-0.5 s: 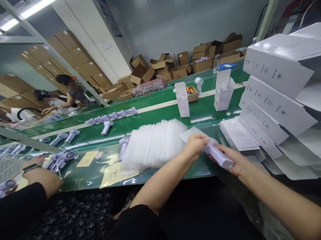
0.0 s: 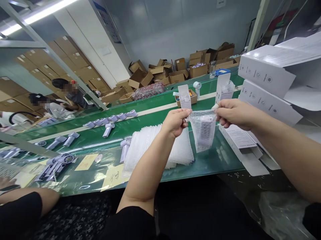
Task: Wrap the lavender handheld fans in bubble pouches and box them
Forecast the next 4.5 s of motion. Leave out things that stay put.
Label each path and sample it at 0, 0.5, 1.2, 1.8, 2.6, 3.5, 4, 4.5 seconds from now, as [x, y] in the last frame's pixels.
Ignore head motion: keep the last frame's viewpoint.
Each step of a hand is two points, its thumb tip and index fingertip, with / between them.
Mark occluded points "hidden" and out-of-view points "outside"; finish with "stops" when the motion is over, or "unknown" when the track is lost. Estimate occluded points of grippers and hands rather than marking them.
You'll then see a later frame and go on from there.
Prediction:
lavender handheld fan: [204, 132] [187, 127] [193, 113] [193, 106] [207, 111] hidden hidden hidden
lavender handheld fan: [125, 148] [125, 148] [125, 148] [125, 148] [125, 148] [124, 150] [124, 134] [217, 137]
clear bubble pouch: [203, 131] [186, 126] [190, 113] [191, 107] [209, 107] hidden hidden hidden
white product box: [241, 141] [221, 138] [202, 136] [194, 133] [195, 135] [188, 112] [186, 102] [186, 102]
left hand: [192, 110]/[190, 112] [177, 114]/[173, 113] [170, 103]/[170, 107] [175, 94]/[172, 97] [211, 105]/[207, 101] [119, 147]/[118, 149] [125, 141]/[120, 139] [195, 159]/[191, 149]

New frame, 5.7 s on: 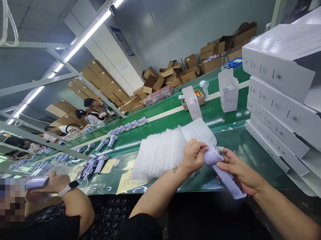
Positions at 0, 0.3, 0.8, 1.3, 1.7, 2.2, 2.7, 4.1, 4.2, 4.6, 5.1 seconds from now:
lavender handheld fan: [223, 171] [224, 170] [226, 174] [233, 177] [232, 172] [233, 180] [239, 182] [220, 126] [202, 122] [182, 127] [157, 136]
clear bubble pouch: [199, 133] [204, 133] [215, 135] [216, 138] [235, 127] [227, 134] [217, 143] [208, 137] [204, 140] [187, 124] [164, 123]
white product box: [278, 67] [278, 67] [278, 67] [278, 67] [278, 67] [278, 67] [278, 67] [278, 67] [278, 67] [278, 67] [292, 55]
left hand: [205, 147]/[208, 148] [206, 144]/[207, 147] [210, 149]/[211, 150] [217, 170]/[219, 169] [206, 155]/[211, 151] [215, 161]/[215, 156] [214, 162]/[211, 159] [204, 132]/[205, 133] [197, 126]/[195, 127] [157, 120]/[160, 100] [155, 115]/[160, 113]
right hand: [216, 162]/[214, 150] [216, 161]/[214, 146] [219, 170]/[217, 151] [223, 166]/[219, 152] [227, 163]/[226, 150] [227, 167]/[223, 158] [229, 169]/[223, 165] [218, 130]/[220, 131] [211, 126]/[213, 126] [187, 105]/[187, 106] [283, 87]/outside

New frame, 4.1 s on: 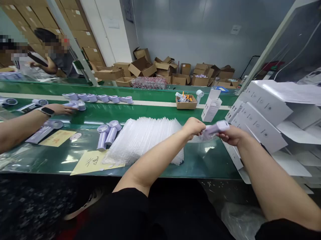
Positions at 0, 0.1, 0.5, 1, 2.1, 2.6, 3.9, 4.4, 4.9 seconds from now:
lavender handheld fan: [216, 129] [208, 121] [205, 117] [191, 115] [210, 117] [214, 122] hidden hidden hidden
lavender handheld fan: [102, 136] [102, 136] [102, 136] [102, 136] [102, 136] [102, 136] [99, 138] [181, 133] [214, 165]
clear bubble pouch: [206, 134] [203, 135] [205, 117] [189, 108] [209, 113] [217, 117] hidden hidden hidden
white product box: [266, 100] [266, 100] [266, 100] [273, 100] [196, 140] [195, 142] [200, 106] stops
left hand: [205, 129]/[206, 130] [202, 122]/[202, 122] [193, 102]/[190, 87] [188, 98]/[185, 98] [207, 109]/[200, 105] [216, 124]/[214, 118] [102, 142]/[96, 148] [176, 138]/[176, 142] [182, 150]/[180, 151]
right hand: [213, 131]/[215, 132] [211, 126]/[214, 126] [212, 102]/[214, 103] [277, 113]/[292, 114] [205, 141]/[209, 132] [207, 141]/[211, 130] [194, 107]/[201, 99] [189, 129]/[184, 128] [217, 160]/[210, 158]

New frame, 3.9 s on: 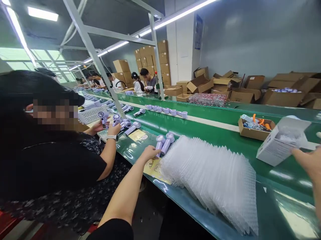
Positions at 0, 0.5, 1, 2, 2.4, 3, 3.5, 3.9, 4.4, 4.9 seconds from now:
lavender handheld fan: [160, 145] [268, 191] outside outside outside outside outside outside outside [290, 164]
clear bubble pouch: hidden hidden [264, 190] [303, 197] outside [293, 213] [283, 210] outside outside [292, 165]
left hand: [161, 149]/[156, 153] [264, 202]/[255, 202] [256, 213]/[252, 212] outside outside outside outside outside outside/[310, 185] [277, 136]/[259, 140]
right hand: [288, 145]/[312, 136] [292, 195]/[276, 185] outside outside outside outside outside outside unknown

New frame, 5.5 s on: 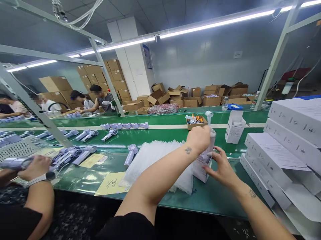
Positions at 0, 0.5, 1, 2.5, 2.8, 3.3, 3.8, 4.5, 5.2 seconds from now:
lavender handheld fan: [131, 155] [131, 155] [133, 145] [226, 201] [229, 199] [224, 195] [213, 142] [202, 160] [204, 143]
clear bubble pouch: hidden hidden hidden [204, 158] [221, 157] [207, 163] [212, 143] [202, 157] [203, 141]
white product box: [204, 162] [207, 140] [209, 127] stops
white product box: [273, 157] [273, 157] [273, 157] [273, 157] [273, 157] [273, 157] [273, 157] [273, 160] [207, 164]
left hand: [207, 137]/[205, 132] [151, 136]/[153, 136] [136, 144]/[136, 151] [210, 176]/[212, 180] [217, 188]/[218, 188] [215, 180]/[216, 182] [204, 131]/[201, 133] [202, 146]/[199, 144] [193, 128]/[192, 131]

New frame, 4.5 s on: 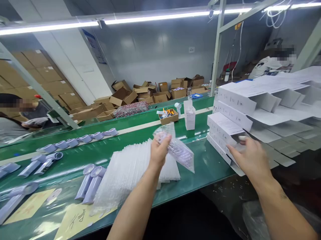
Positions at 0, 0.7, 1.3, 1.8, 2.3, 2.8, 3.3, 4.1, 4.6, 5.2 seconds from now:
lavender handheld fan: [178, 150] [179, 134] [184, 145] hidden hidden hidden hidden hidden hidden hidden
lavender handheld fan: [85, 181] [85, 181] [85, 181] [85, 183] [143, 145] [207, 169] [198, 173] [205, 167] [203, 159] [186, 126]
clear bubble pouch: [176, 148] [174, 132] [184, 144] hidden hidden hidden hidden hidden hidden hidden
clear bubble pouch: hidden hidden hidden hidden hidden [167, 156] [182, 149] [191, 135] [189, 136] [185, 128]
white product box: [226, 131] [183, 151] [183, 148] [177, 121] [179, 119] stops
left hand: [173, 137]/[170, 137] [162, 123]/[162, 126] [183, 152]/[180, 147] [85, 188]/[81, 193] [133, 157]/[136, 164] [167, 172]/[168, 172] [182, 157]/[181, 158] [189, 163]/[192, 162] [194, 156]/[198, 155] [182, 126]/[181, 126]
right hand: [228, 143]/[235, 139] [192, 153]/[187, 146] [184, 153]/[186, 139] [171, 122]/[174, 116] [157, 144]/[155, 144] [205, 163]/[202, 160] [193, 167]/[189, 163] [198, 156]/[197, 150] [201, 148]/[202, 147] [191, 118]/[190, 121]

